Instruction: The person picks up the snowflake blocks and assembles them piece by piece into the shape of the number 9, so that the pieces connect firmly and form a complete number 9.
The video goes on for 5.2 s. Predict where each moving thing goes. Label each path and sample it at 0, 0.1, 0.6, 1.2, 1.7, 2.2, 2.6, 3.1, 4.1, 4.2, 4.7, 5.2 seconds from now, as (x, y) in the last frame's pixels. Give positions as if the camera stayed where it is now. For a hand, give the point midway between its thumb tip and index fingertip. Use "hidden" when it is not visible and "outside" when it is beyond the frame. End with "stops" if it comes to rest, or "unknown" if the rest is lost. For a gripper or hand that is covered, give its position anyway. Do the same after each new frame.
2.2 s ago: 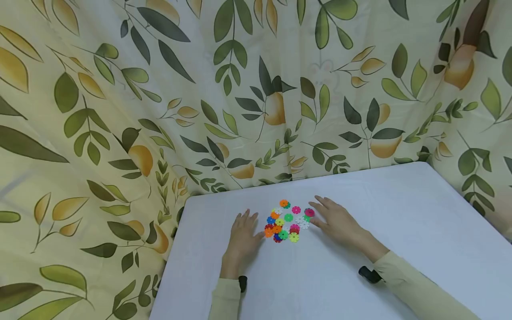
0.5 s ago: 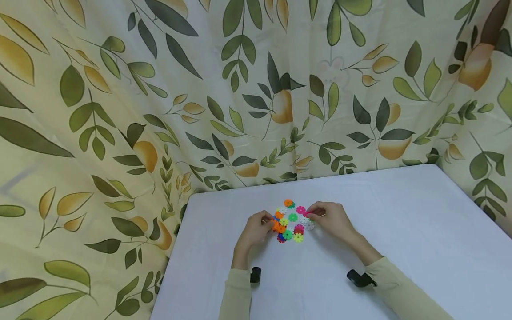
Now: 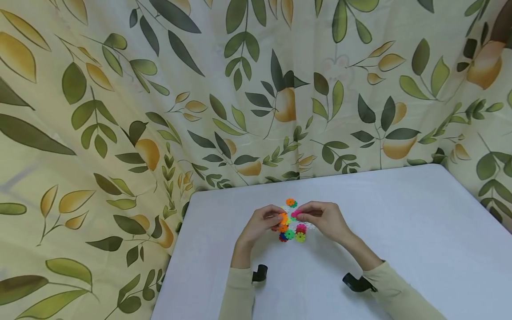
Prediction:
pink snowflake block: (295, 214) (294, 214) (296, 214) (295, 216) (294, 218) (285, 214) (283, 213) (281, 212) (292, 216) (291, 216) (292, 217) hidden
white snowflake block: hidden hidden hidden hidden hidden hidden (313, 223) (312, 223) (300, 213) stops
left hand: (293, 215) (294, 215) (297, 216) (299, 218) (298, 218) (288, 215) (287, 213) (290, 211) (301, 215) (301, 215) (303, 217) (304, 219)
right hand: (306, 215) (305, 216) (306, 217) (306, 218) (304, 219) (313, 217) (320, 224) (321, 224) (313, 212) (312, 211) (311, 214) (311, 217)

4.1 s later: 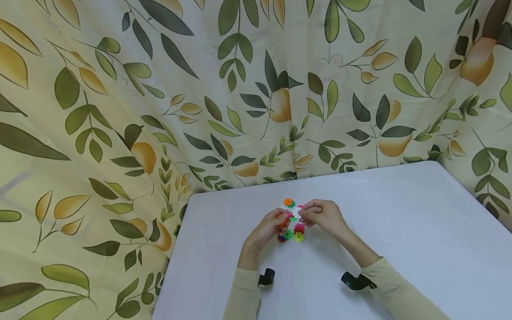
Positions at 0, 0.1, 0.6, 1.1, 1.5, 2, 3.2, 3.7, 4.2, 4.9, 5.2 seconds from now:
white snowflake block: (298, 212) (297, 212) (296, 213) (296, 216) (295, 217) (292, 214) (285, 213) (286, 213) (288, 214) (291, 218) (292, 217)
yellow snowflake block: (298, 236) (298, 236) (298, 236) (298, 236) (298, 236) (298, 236) (297, 226) (296, 213) stops
right hand: (310, 211) (309, 211) (309, 213) (309, 216) (308, 219) (307, 217) (306, 225) (307, 213) stops

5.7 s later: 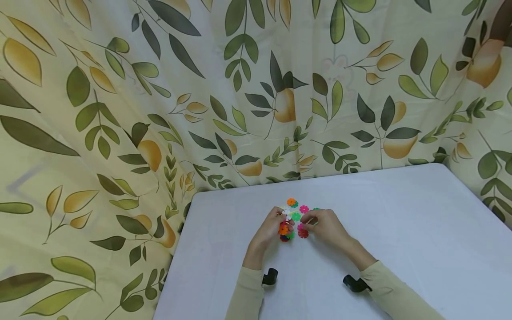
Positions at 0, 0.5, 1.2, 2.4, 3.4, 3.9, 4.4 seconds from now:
orange snowflake block: (284, 229) (284, 230) (282, 231) (285, 236) stops
white snowflake block: (287, 214) (285, 215) (285, 217) hidden hidden (283, 224) (281, 224)
red snowflake block: (303, 233) (303, 233) (303, 220) (301, 213) (292, 210) stops
right hand: (311, 224) (312, 234) (312, 221) (312, 211) (317, 210) (322, 218) (324, 223)

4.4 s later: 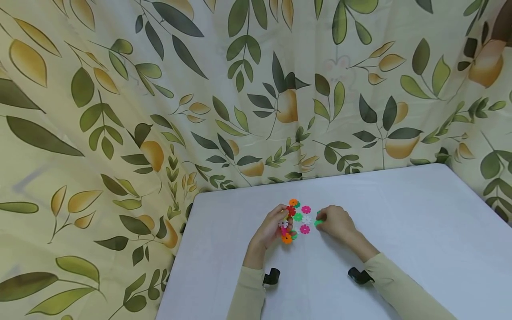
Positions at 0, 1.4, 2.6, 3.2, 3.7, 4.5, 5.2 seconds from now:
orange snowflake block: (287, 238) (290, 245) (298, 247) (294, 246) (295, 247) (296, 249) (295, 253)
pink snowflake block: (284, 231) (287, 237) (294, 240) (290, 239) (290, 240) (291, 241) (291, 245)
white snowflake block: (283, 224) (287, 229) (291, 232) (286, 232) (286, 232) (288, 234) (289, 238)
light green snowflake block: (318, 222) (300, 214) (300, 213) (296, 212) (296, 213) (299, 217) (297, 220)
dark green snowflake block: (319, 212) hidden hidden (322, 214) (316, 216) (305, 211) (304, 216)
left hand: (299, 211) (301, 215) (302, 215) (302, 210) (305, 212) (308, 215) (309, 219)
right hand: (326, 223) (312, 213) (315, 211) (328, 216) (325, 216) (317, 211) (316, 215)

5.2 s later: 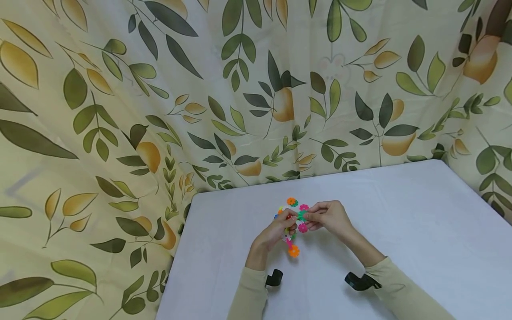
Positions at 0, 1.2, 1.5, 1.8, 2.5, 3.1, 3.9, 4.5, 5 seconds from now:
yellow snowflake block: hidden (277, 226) (277, 227) (278, 228) (282, 236) stops
light green snowflake block: (295, 219) (286, 216) (286, 217) (286, 217) (286, 222) (286, 223) (284, 223) stops
dark green snowflake block: (302, 215) (289, 209) (289, 211) (289, 211) (290, 214) (291, 216) (288, 216) (284, 218) (285, 219)
pink snowflake block: (303, 228) (303, 228) (307, 232) (309, 234) (299, 212) (299, 214) (295, 212) stops
left hand: (306, 217) (293, 211) (295, 211) (295, 212) (298, 213) (299, 214) (296, 215) (297, 210) (300, 212)
right hand: (314, 214) (313, 229) (314, 231) (316, 232) (310, 214) (310, 214) (313, 214) (313, 219) (313, 209)

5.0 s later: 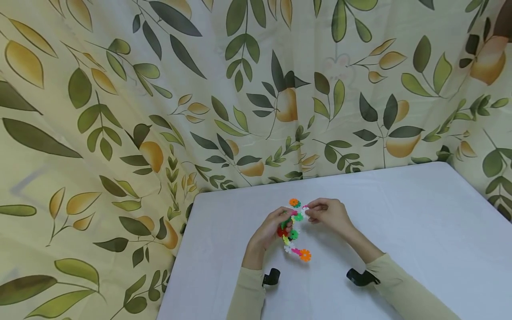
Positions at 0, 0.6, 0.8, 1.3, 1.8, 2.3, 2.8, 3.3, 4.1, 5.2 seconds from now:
yellow snowflake block: (286, 240) (286, 241) (287, 241) (290, 243) (282, 240) (278, 244) (279, 245) (280, 246) (285, 248) (285, 251)
red snowflake block: (282, 231) (283, 233) (284, 233) (286, 236) (279, 232) (273, 237) (274, 238) (275, 239) (279, 242) (279, 244)
light green snowflake block: (284, 225) hidden hidden hidden (281, 226) (272, 230) (273, 231) (275, 231) (279, 234) (277, 236)
dark green snowflake block: (288, 220) hidden hidden hidden hidden (275, 223) (275, 224) (277, 225) (282, 228) (277, 230)
pink snowflake block: (294, 213) (296, 214) (296, 215) (291, 216) (285, 217) (280, 218) (280, 219) (281, 220) (284, 220) (279, 222)
white snowflake block: (303, 211) (302, 212) (302, 212) (301, 213) (296, 211) (284, 211) (285, 211) (286, 212) (290, 212) (285, 215)
light green snowflake block: (294, 235) (294, 235) (294, 235) (294, 235) (294, 235) (293, 234) (295, 227) (296, 211) (297, 211) (288, 213)
left hand: (302, 213) (304, 214) (304, 215) (305, 217) (300, 213) (291, 212) (291, 211) (292, 213) (297, 214) (292, 211)
right hand: (315, 211) (314, 209) (315, 209) (314, 213) (311, 211) (302, 234) (307, 227) (308, 211) (307, 213) (304, 234)

